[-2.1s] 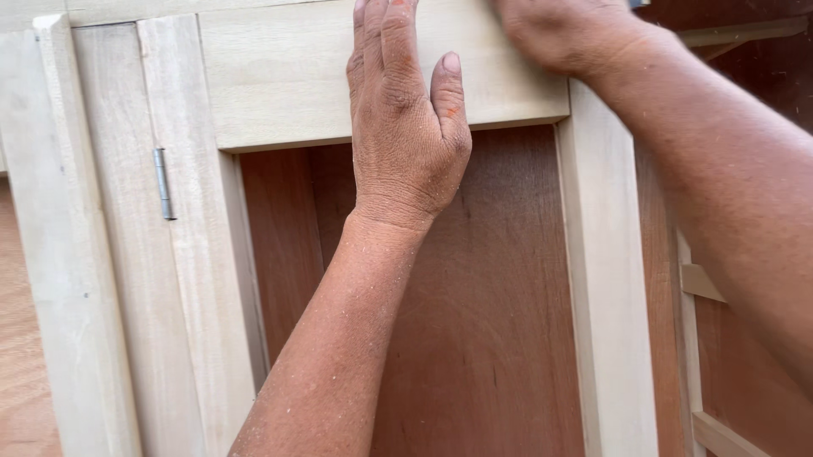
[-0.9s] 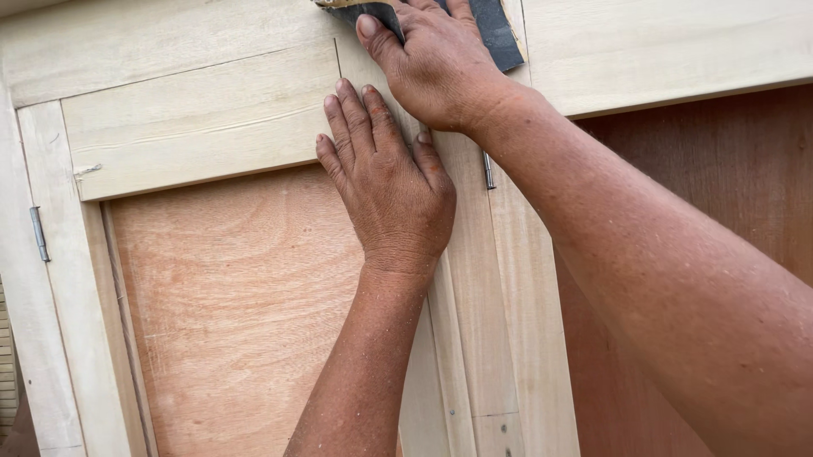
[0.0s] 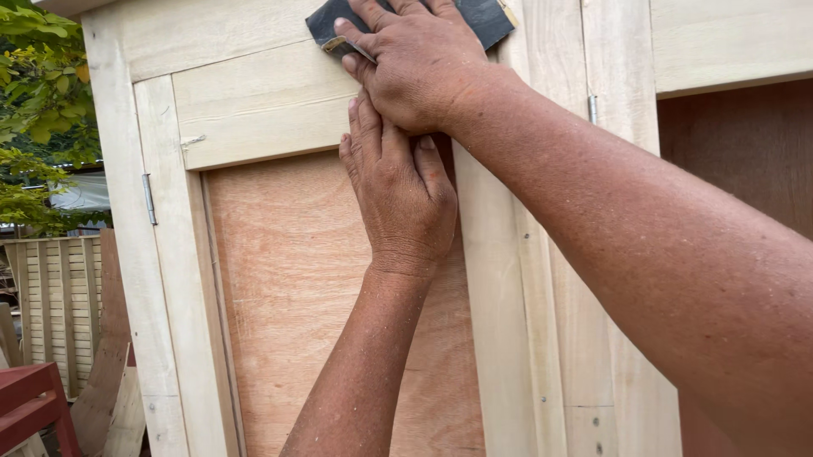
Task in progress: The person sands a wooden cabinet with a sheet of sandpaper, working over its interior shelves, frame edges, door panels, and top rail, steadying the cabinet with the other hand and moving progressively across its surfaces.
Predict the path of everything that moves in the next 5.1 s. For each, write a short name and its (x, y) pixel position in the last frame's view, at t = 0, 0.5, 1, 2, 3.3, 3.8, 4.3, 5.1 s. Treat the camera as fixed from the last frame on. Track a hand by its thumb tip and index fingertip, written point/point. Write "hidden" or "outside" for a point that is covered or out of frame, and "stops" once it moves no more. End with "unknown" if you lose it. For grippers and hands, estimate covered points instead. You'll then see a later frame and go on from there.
dark gray sandpaper sheet: (384, 23) (294, 38) (242, 42) (277, 34) outside outside outside outside
left hand: (420, 136)/(381, 91) (230, 123)/(199, 87) (213, 148)/(183, 116) (226, 112)/(172, 76) (130, 27)/outside (103, 39)/outside (88, 46)/(40, 19) (73, 46)/(33, 21)

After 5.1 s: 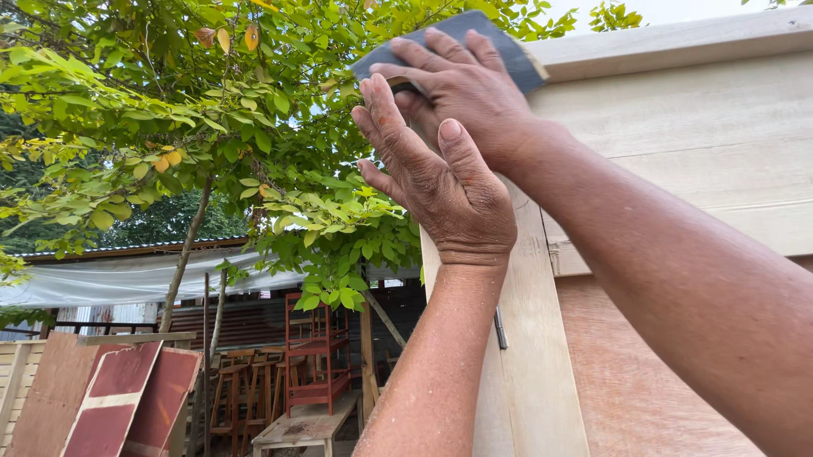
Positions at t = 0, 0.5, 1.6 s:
dark gray sandpaper sheet: (451, 51) (569, 37) (572, 63)
left hand: (449, 123)/(375, 96) (457, 114)/(399, 77) (448, 122)/(388, 85)
right hand: (387, 107)/(372, 63) (519, 72)/(501, 41) (499, 112)/(475, 64)

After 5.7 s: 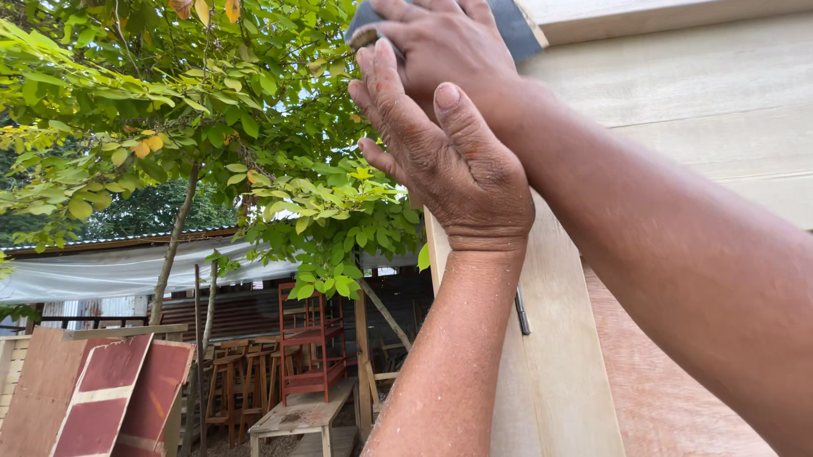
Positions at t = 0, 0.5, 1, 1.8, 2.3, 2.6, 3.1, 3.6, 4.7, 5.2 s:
dark gray sandpaper sheet: (489, 23) (518, 27) (547, 31) (517, 24) (810, 37) (460, 53) (705, 25) (547, 63) (464, 88) outside
left hand: (449, 90)/(385, 58) (457, 85)/(388, 57) (454, 91)/(390, 57) (437, 96)/(381, 60) (429, 101)/(375, 67) (405, 105)/(358, 70) (422, 105)/(370, 69) (411, 110)/(354, 75) (386, 116)/(339, 79) (429, 98)/(377, 61)

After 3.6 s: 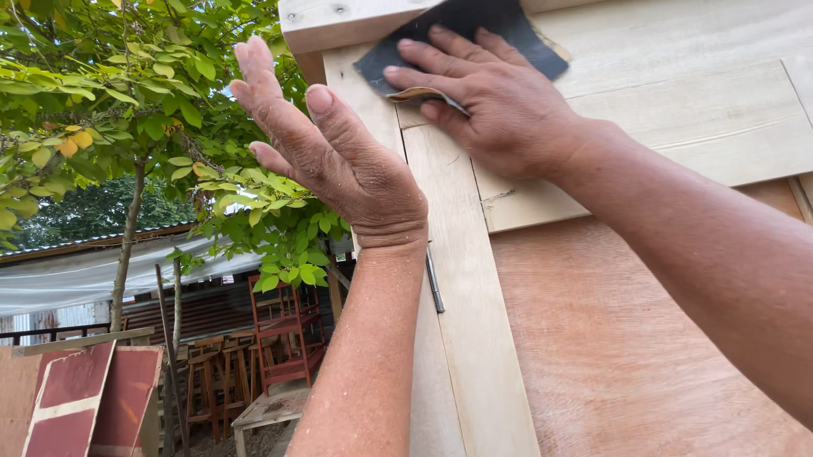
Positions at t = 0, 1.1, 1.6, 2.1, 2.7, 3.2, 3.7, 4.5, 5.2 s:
dark gray sandpaper sheet: (460, 44) (387, 71) (759, 71) (707, 84) (633, 100) (570, 100) (708, 69) (805, 67) outside
left hand: (319, 100)/(263, 64) (295, 107)/(247, 70) (337, 86)/(285, 49) (337, 81)/(297, 45) (325, 91)/(300, 50) (461, 91)/(430, 60) (626, 96)/(578, 65) (696, 129)/(648, 86) (707, 139)/(658, 94)
right hand: (401, 116)/(369, 71) (334, 139)/(318, 81) (654, 66)/(656, 22) (627, 105)/(619, 60) (578, 149)/(562, 105) (538, 169)/(511, 128) (681, 130)/(640, 87) (720, 89)/(719, 40) (742, 125)/(758, 64)

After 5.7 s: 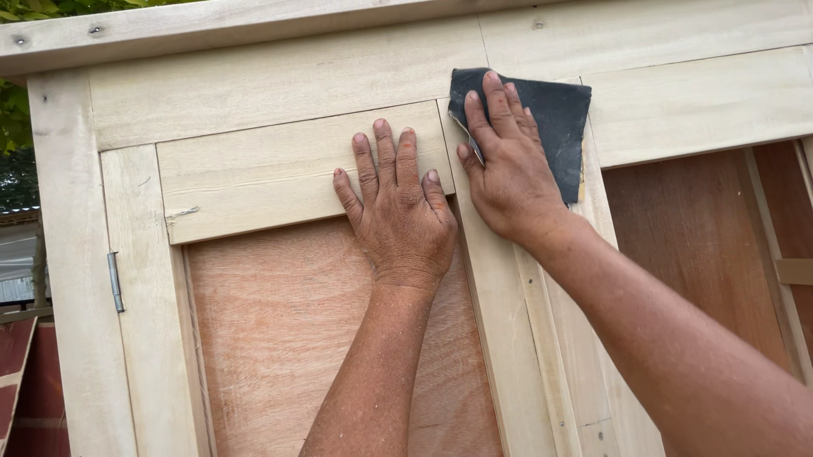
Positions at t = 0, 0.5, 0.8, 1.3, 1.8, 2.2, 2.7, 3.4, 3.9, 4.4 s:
dark gray sandpaper sheet: (527, 127) (531, 220) (529, 257) (516, 220) (519, 271) outside outside (553, 345) (552, 342) (541, 306)
left hand: (428, 173)/(404, 132) (430, 205)/(444, 181) (407, 260)/(426, 230) (466, 383)/(444, 344) (446, 427)/(462, 397) (440, 442)/(468, 419) (443, 446)/(478, 423) (460, 435)/(475, 421) (481, 436)/(475, 421) outside/(475, 443)
right hand: (464, 156)/(475, 101) (481, 257)/(479, 199) (475, 283)/(471, 232) (466, 267)/(458, 215) (473, 318)/(463, 264) outside/(508, 447) outside (505, 382)/(502, 327) (501, 362)/(500, 308) (491, 346)/(489, 292)

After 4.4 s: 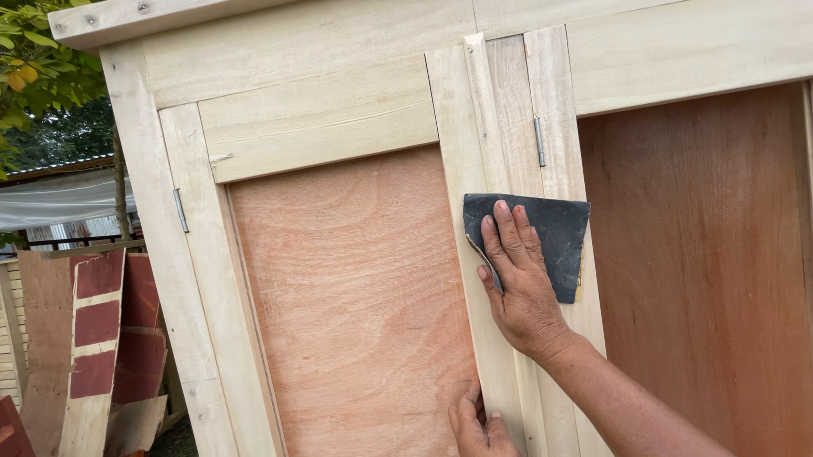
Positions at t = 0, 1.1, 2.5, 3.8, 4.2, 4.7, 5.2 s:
dark gray sandpaper sheet: (528, 244) outside outside outside outside (506, 456) (473, 361)
left hand: (488, 395)/(472, 357) outside/(502, 450) outside/(493, 453) outside outside/(484, 454) (462, 413)/(469, 407) (472, 401)/(468, 372)
right hand: (483, 276)/(483, 230) outside/(512, 443) outside outside/(510, 449) outside (535, 401)/(516, 396) (522, 344)/(518, 324)

